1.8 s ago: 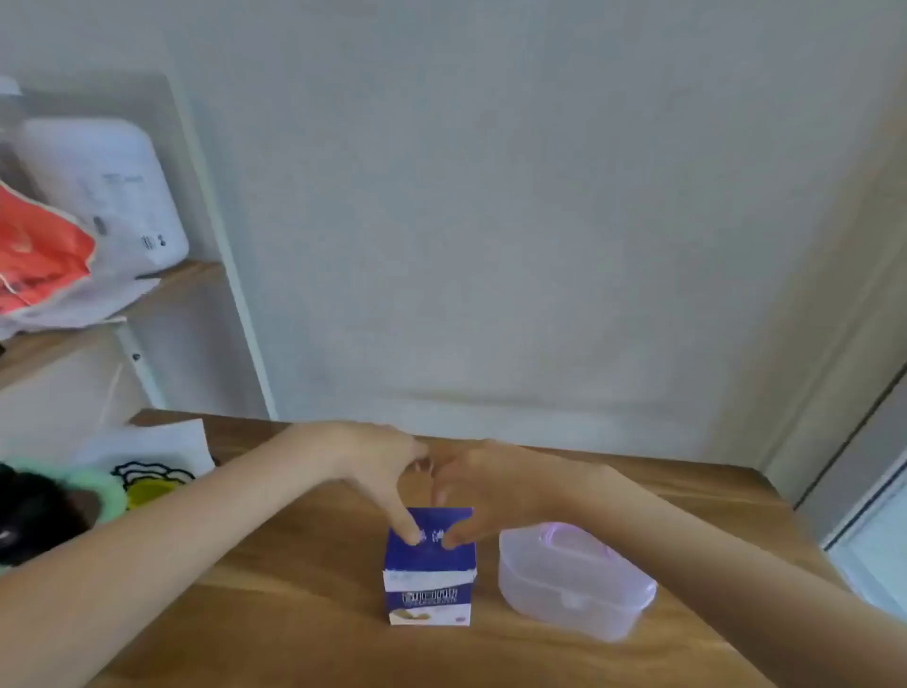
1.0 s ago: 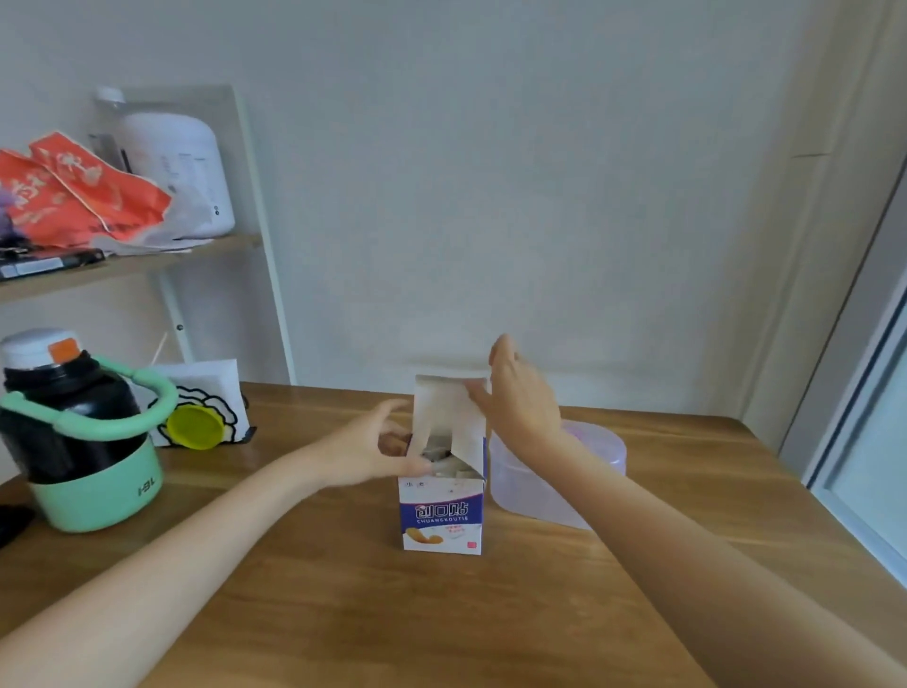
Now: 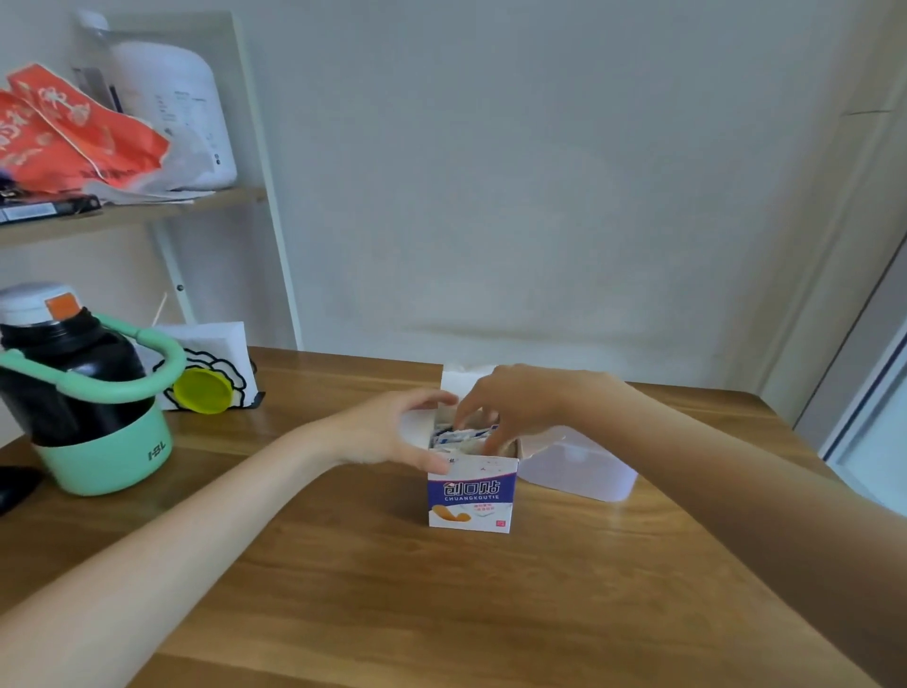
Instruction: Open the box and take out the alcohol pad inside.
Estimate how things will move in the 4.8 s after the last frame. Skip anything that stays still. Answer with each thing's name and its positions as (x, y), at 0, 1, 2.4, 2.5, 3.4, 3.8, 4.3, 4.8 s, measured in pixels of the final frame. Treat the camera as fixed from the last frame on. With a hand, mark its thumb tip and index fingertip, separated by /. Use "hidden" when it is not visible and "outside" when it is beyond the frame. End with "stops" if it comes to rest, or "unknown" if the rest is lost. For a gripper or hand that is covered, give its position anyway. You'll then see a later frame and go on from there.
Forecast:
blue and white cardboard box: (472, 479) (431, 442) (384, 393) (392, 390) (442, 378) (438, 368) (409, 369) (427, 372)
pile of blue and white pads: (465, 437) (445, 398) (461, 438) (461, 441) (495, 501) stops
left hand: (456, 462)/(461, 396) (440, 423)/(439, 362) (390, 380)/(358, 320) (396, 379)/(368, 315) (401, 424)/(436, 341) (419, 417)/(428, 331) (383, 417)/(392, 330) (395, 423)/(407, 339)
right hand: (473, 451)/(445, 423) (441, 415)/(445, 396) (518, 442)/(483, 422) (544, 488)/(509, 460) (428, 432)/(419, 393) (461, 411)/(408, 397) (477, 407)/(446, 407) (444, 412)/(424, 403)

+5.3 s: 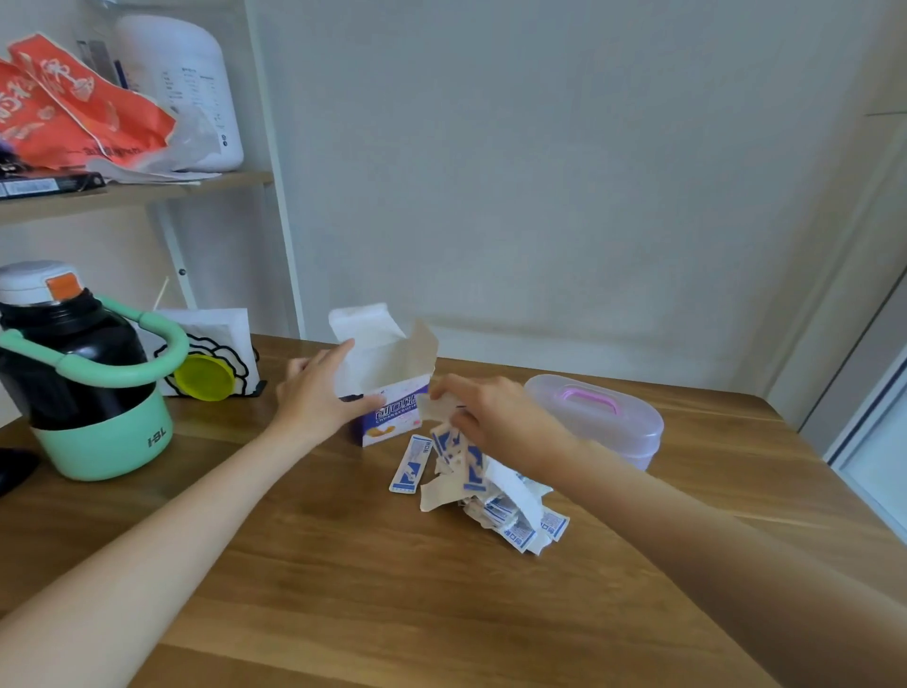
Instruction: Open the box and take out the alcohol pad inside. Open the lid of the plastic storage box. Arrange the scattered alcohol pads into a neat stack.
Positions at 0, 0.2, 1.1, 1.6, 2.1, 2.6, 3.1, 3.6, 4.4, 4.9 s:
translucent plastic storage box with hinged lid: (595, 426) (595, 426) (593, 430) (595, 431) (600, 446) (602, 456) (619, 442) stops
pile of blue and white pads: (503, 504) (503, 504) (503, 504) (503, 504) (503, 504) (503, 504) (476, 479) (466, 435) (468, 445) (468, 445)
small stack of blue and white pads: hidden hidden hidden hidden hidden hidden hidden hidden (393, 485) (424, 494)
left hand: (387, 389)/(350, 330) (393, 383)/(342, 322) (555, 431)/(542, 381) (560, 435)/(541, 390) (566, 449)/(538, 366) (566, 443)/(549, 381) (469, 519)/(492, 460) (440, 491)/(438, 407) (388, 502)/(403, 456) (406, 491)/(402, 489)
right hand: (452, 405)/(426, 386) (435, 405)/(425, 388) (572, 441)/(560, 380) (584, 454)/(562, 382) (601, 340)/(595, 327) (568, 435)/(579, 446) (485, 522)/(481, 465) (501, 458)/(480, 412) (411, 480)/(405, 473) (459, 480)/(455, 481)

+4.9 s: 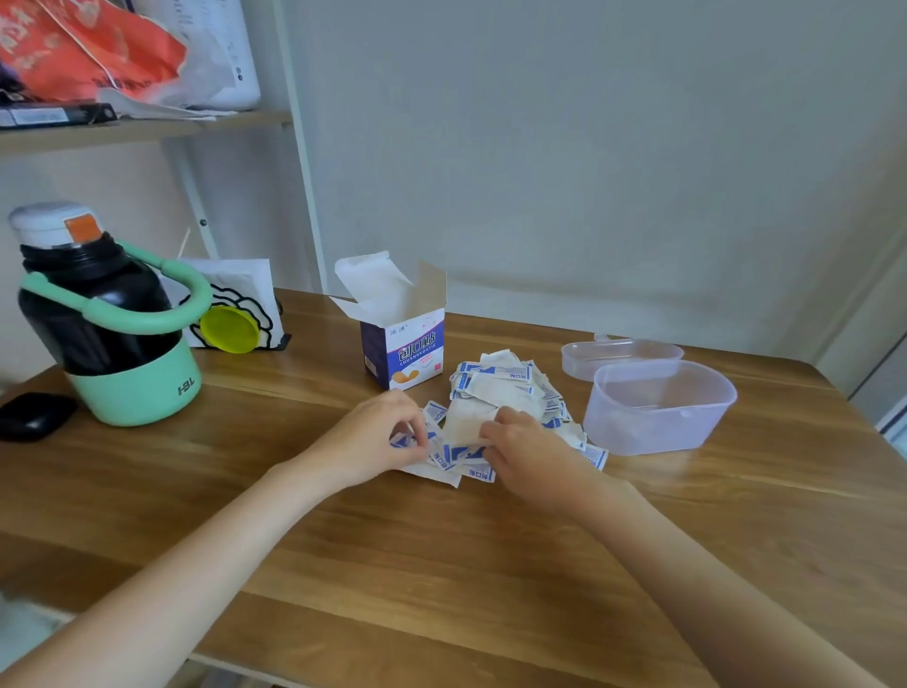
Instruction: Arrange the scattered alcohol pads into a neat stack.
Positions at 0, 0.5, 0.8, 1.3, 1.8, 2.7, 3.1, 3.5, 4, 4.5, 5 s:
small stack of blue and white pads: (451, 451) (430, 433) (445, 383) (431, 432) (453, 398) (511, 417) (505, 412) (505, 398) (454, 465) (481, 415) (516, 389)
left hand: (433, 447)/(428, 445) (417, 438)/(439, 420) (429, 384)/(428, 378) (414, 438)/(405, 433) (439, 454)/(447, 417) (478, 480)/(472, 441) (478, 472)/(469, 461) (475, 438)/(474, 421) (439, 478)/(452, 447) (426, 488)/(428, 452) (438, 433)/(445, 427)
right hand: (487, 438)/(482, 439) (447, 445)/(447, 446) (463, 387)/(453, 367) (472, 443)/(452, 432) (474, 387)/(455, 382) (529, 426)/(526, 443) (505, 412)/(492, 411) (532, 407)/(519, 410) (476, 458)/(457, 443) (504, 412)/(500, 414) (514, 397)/(503, 400)

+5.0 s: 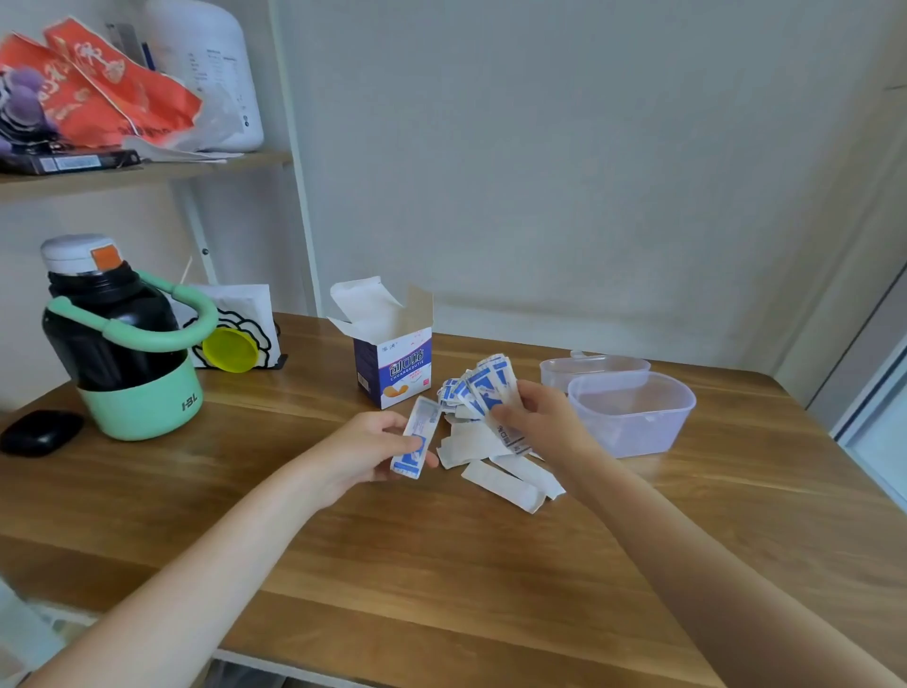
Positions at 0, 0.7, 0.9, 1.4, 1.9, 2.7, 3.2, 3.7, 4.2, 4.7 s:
small stack of blue and white pads: (496, 397) (505, 471) (518, 469) (517, 467) (532, 393) (612, 438) (613, 445) (629, 443) stops
left hand: (426, 439)/(432, 433) (512, 496)/(500, 472) (506, 469)/(506, 459) (491, 452)/(514, 416) (503, 386)/(516, 362) (647, 398)/(605, 413) (607, 446)/(597, 420) (614, 442)/(606, 416) (493, 403)/(504, 388) (472, 449)/(472, 443)
right hand: (495, 405)/(485, 408) (538, 473)/(511, 437) (557, 468)/(541, 452) (551, 471)/(527, 444) (578, 389)/(555, 375) (624, 411)/(623, 419) (621, 411)/(630, 418) (625, 407)/(635, 415) (518, 403)/(498, 394) (470, 446)/(475, 441)

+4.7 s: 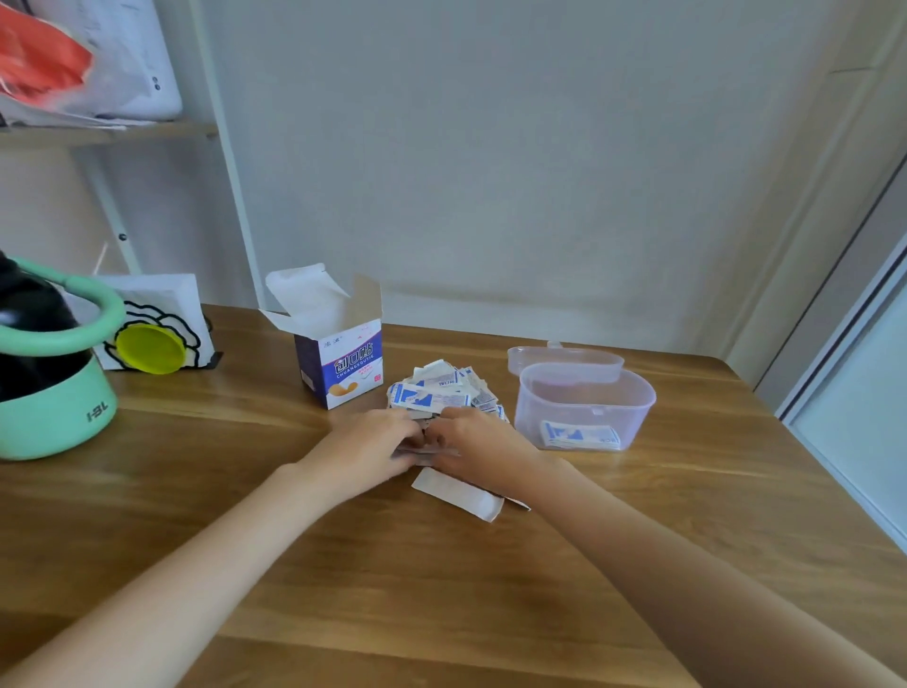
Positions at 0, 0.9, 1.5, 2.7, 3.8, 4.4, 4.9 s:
small stack of blue and white pads: (424, 444) (430, 441) (416, 413) (484, 461) (459, 442) (487, 413) (433, 416)
left hand: (425, 450)/(425, 443) (423, 444)/(424, 426) (406, 416)/(401, 417) (452, 480)/(456, 468) (458, 521)/(449, 489) (409, 427)/(409, 430) (427, 425)/(422, 406)
right hand: (423, 447)/(430, 440) (455, 429)/(463, 425) (426, 421)/(431, 407) (506, 467)/(484, 425) (484, 441)/(453, 409) (484, 400)/(470, 400) (466, 428)/(444, 395)

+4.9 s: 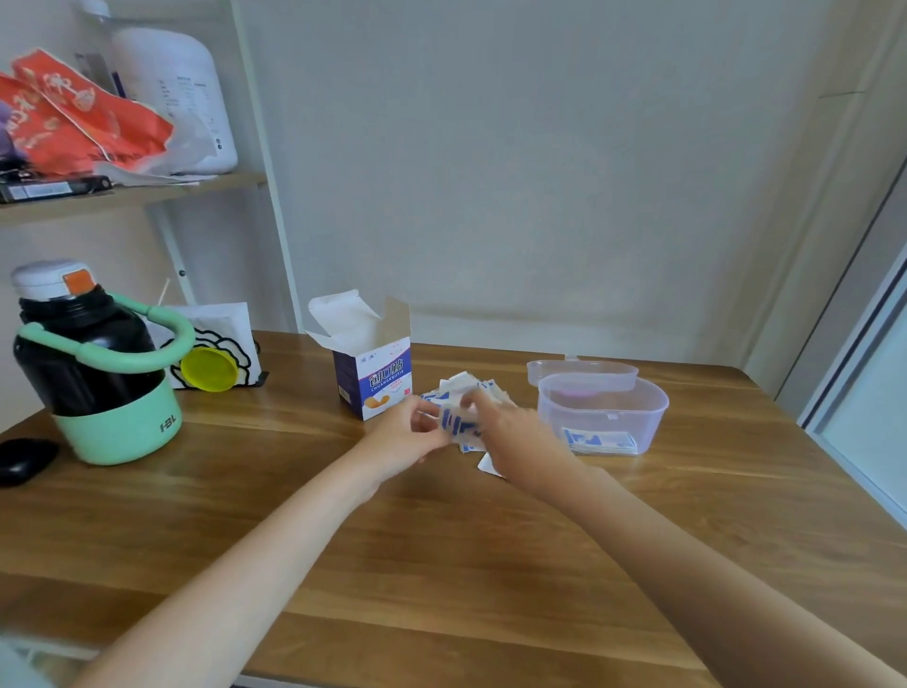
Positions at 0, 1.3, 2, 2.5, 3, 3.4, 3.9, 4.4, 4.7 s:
small stack of blue and white pads: (461, 420) (483, 469) (608, 389) (601, 415) stops
left hand: (455, 429)/(450, 413) (450, 455)/(469, 432) (563, 374)/(566, 378) (572, 401)/(558, 394) (573, 408)/(564, 403) (582, 374)/(577, 367) (476, 451)/(507, 438) (440, 432)/(455, 399) (440, 452)/(458, 430)
right hand: (490, 432)/(470, 403) (509, 463)/(492, 456) (637, 380)/(626, 388) (612, 398)/(616, 402) (608, 400)/(610, 402) (617, 379)/(623, 395) (521, 459)/(514, 445) (510, 464)/(514, 435) (505, 449)/(498, 439)

